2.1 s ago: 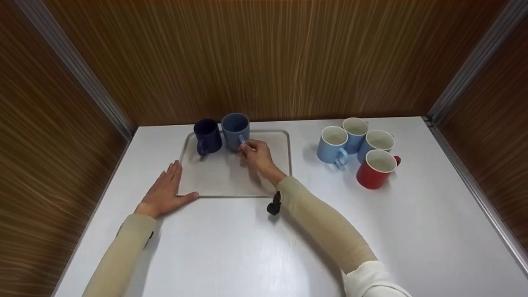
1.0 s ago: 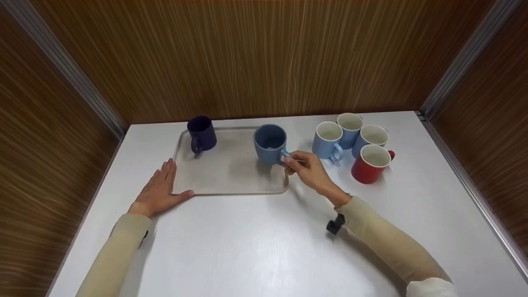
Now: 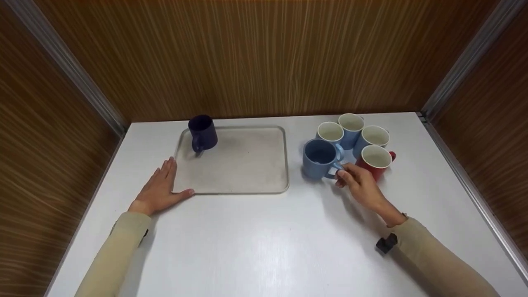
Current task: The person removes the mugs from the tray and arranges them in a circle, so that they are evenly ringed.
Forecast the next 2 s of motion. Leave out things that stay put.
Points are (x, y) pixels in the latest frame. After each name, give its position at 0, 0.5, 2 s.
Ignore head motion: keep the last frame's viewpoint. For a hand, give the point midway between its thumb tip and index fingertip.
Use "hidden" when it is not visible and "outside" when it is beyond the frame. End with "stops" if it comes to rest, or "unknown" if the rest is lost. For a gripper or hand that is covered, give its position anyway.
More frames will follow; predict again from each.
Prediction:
slate blue mug: (318, 158) (326, 159) (330, 160)
right hand: (341, 172) (348, 172) (358, 164)

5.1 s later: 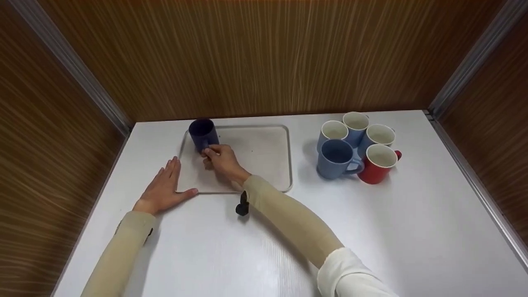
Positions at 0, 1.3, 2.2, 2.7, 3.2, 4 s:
dark navy mug: (204, 136) (263, 157) (332, 189) (355, 192) (363, 187) (364, 183)
right hand: (209, 151) (281, 175) (354, 210) (372, 212) (375, 207) (374, 201)

